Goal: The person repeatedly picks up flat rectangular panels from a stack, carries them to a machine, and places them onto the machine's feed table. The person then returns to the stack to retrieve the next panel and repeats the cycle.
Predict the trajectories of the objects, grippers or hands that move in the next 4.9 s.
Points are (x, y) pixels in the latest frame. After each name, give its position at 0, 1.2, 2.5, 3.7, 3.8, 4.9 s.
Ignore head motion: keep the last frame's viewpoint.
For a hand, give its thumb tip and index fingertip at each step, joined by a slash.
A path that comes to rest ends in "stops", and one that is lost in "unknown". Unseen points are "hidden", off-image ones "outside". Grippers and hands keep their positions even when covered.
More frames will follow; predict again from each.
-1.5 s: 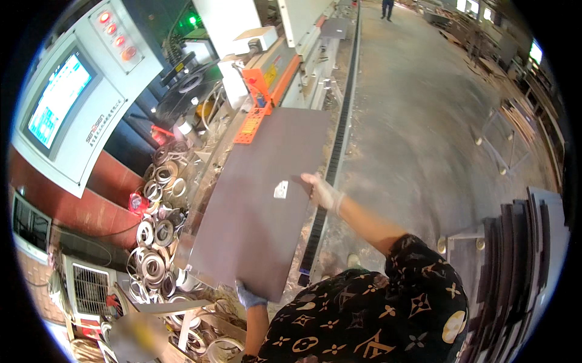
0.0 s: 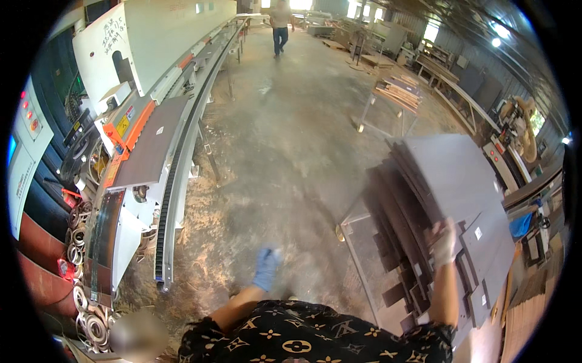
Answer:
wide gray-brown panel: (450, 181) (125, 261) (103, 224) (115, 213) (116, 206) (155, 79)
left hand: (279, 252)/(277, 243) (151, 357)/(146, 342) (122, 314)/(127, 309) (119, 280)/(124, 274) (118, 273)/(123, 267) (250, 250)/(252, 239)
right hand: (447, 220)/(441, 224) (189, 262)/(183, 261) (131, 221)/(135, 224) (137, 193)/(140, 198) (140, 198)/(144, 203) (470, 210)/(486, 208)

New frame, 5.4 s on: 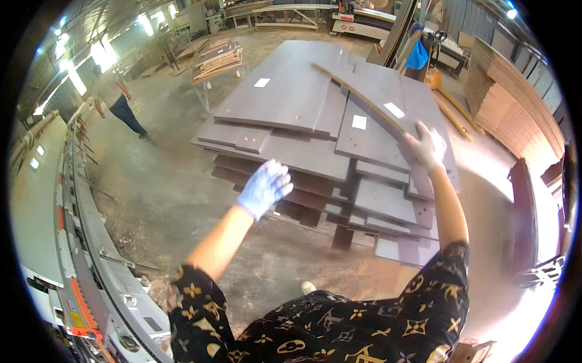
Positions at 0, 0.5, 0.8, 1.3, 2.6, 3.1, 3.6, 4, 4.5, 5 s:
thin gray-brown strip: (371, 98) (429, 119) (418, 118) stops
wide gray-brown panel: (276, 86) (284, 86) (280, 109) (232, 238) outside outside (118, 361) (56, 310) stops
wide gray-brown panel: (320, 95) (320, 95) (320, 95) (320, 95) (320, 95) (320, 95) (320, 95) (320, 95) (320, 95) (277, 88)
left hand: (269, 165)/(275, 161) (289, 120)/(286, 123) (260, 175)/(260, 175) (189, 346)/(194, 334) outside outside outside outside (167, 322)/(162, 320) (191, 299)/(186, 295)
right hand: (407, 136)/(419, 125) (427, 167)/(438, 155) (396, 210)/(399, 193) (291, 222)/(279, 211) (134, 345)/(139, 345) (125, 342)/(131, 344) (116, 332)/(122, 333) (159, 302)/(161, 294) (287, 111)/(282, 118) (285, 115)/(278, 119)

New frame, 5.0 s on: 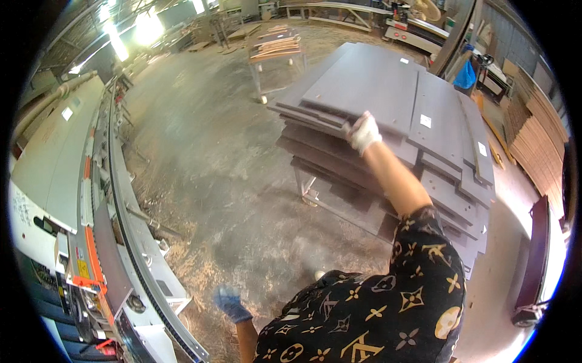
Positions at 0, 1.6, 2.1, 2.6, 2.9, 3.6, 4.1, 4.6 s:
wide gray-brown panel: (366, 86) outside outside (160, 362) (155, 356) (82, 225) stops
left hand: (226, 286)/(219, 281) outside outside outside outside outside (197, 332)/(195, 327) (240, 296)/(236, 290)
right hand: (366, 114)/(359, 117) (172, 338)/(169, 334) (154, 332)/(157, 335) (142, 324)/(146, 329) (138, 320)/(143, 324) (179, 306)/(177, 306) (331, 237)/(331, 235) (455, 169)/(458, 160)

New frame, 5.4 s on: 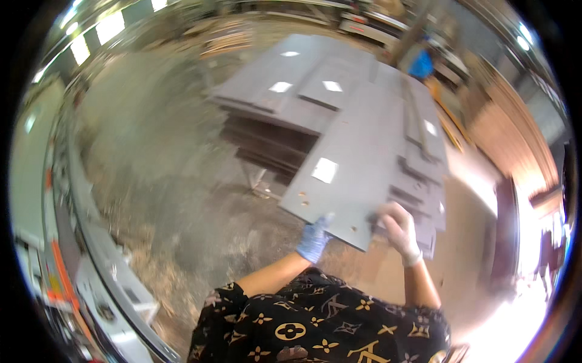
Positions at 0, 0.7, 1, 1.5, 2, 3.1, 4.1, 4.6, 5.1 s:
medium gray-brown panel with drilled holes: (350, 163) (145, 332) outside outside outside (114, 362) (85, 320) (85, 320) hidden
long narrow gray-brown panel: (296, 73) (296, 73) (296, 73) (296, 73) (296, 73) (296, 73) (296, 73) (297, 69) (286, 89)
left hand: (334, 215)/(336, 207) outside outside outside outside/(128, 356) (135, 354)/(120, 347) (149, 331)/(137, 326) (176, 307)/(160, 299) (202, 274)/(195, 263)
right hand: (384, 218)/(378, 218) (205, 290)/(202, 293) (143, 335)/(144, 336) (121, 336)/(119, 328) (131, 342)/(131, 337) (172, 302)/(173, 300) (231, 271)/(231, 264) (275, 124)/(276, 112) (262, 149)/(273, 134)

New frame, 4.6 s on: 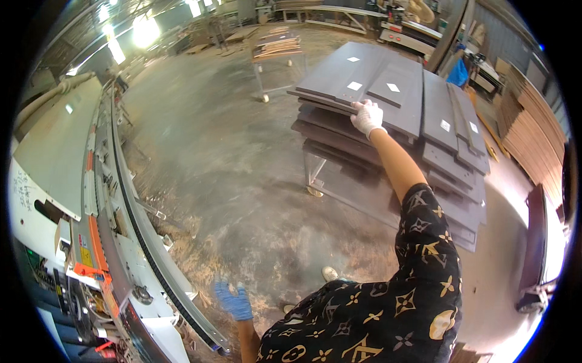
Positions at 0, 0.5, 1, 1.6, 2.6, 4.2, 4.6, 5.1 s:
long narrow gray-brown panel: (366, 73) (368, 84) (315, 192) (190, 347) outside (128, 324) (128, 324) hidden
left hand: (238, 286)/(222, 277) (281, 248)/(271, 239) (294, 256)/(294, 238) outside outside (192, 335)/(178, 335) (225, 224)/(208, 212) (315, 87)/(304, 84)
right hand: (354, 117)/(355, 106) (349, 134)/(357, 123) (348, 174)/(337, 173) (199, 331)/(200, 331) outside/(154, 353) (298, 156)/(302, 149) (334, 95)/(340, 88) (336, 101)/(340, 93)

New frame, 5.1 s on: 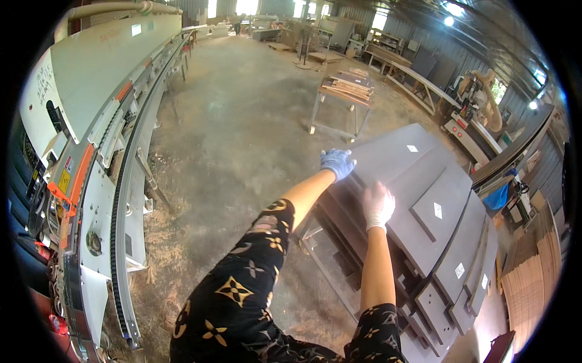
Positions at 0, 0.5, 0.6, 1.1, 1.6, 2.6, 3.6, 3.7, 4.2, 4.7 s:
medium-width gray-brown panel: (387, 159) (288, 230) (230, 248) (92, 326) (60, 311) (48, 295) (61, 226) (61, 226) hidden hidden
short narrow gray-brown panel: (439, 201) (439, 201) (439, 201) (439, 201) (439, 201) (439, 201) (439, 201) (443, 199) (439, 200) (379, 224)
left hand: (356, 164)/(347, 152) (232, 231)/(243, 228) (183, 252)/(196, 246) outside (105, 350)/(90, 345) (92, 311)/(80, 296) (138, 263)/(128, 245) (164, 255)/(157, 234) (383, 204)/(385, 183) (330, 224)/(333, 209)
right hand: (368, 193)/(378, 186) (332, 243)/(331, 233) (323, 231)/(316, 225) (124, 285)/(124, 285) (93, 287)/(94, 287) (168, 306)/(171, 304) (421, 238)/(437, 238) (430, 226)/(446, 229) (427, 223)/(433, 220) (347, 283)/(363, 269)

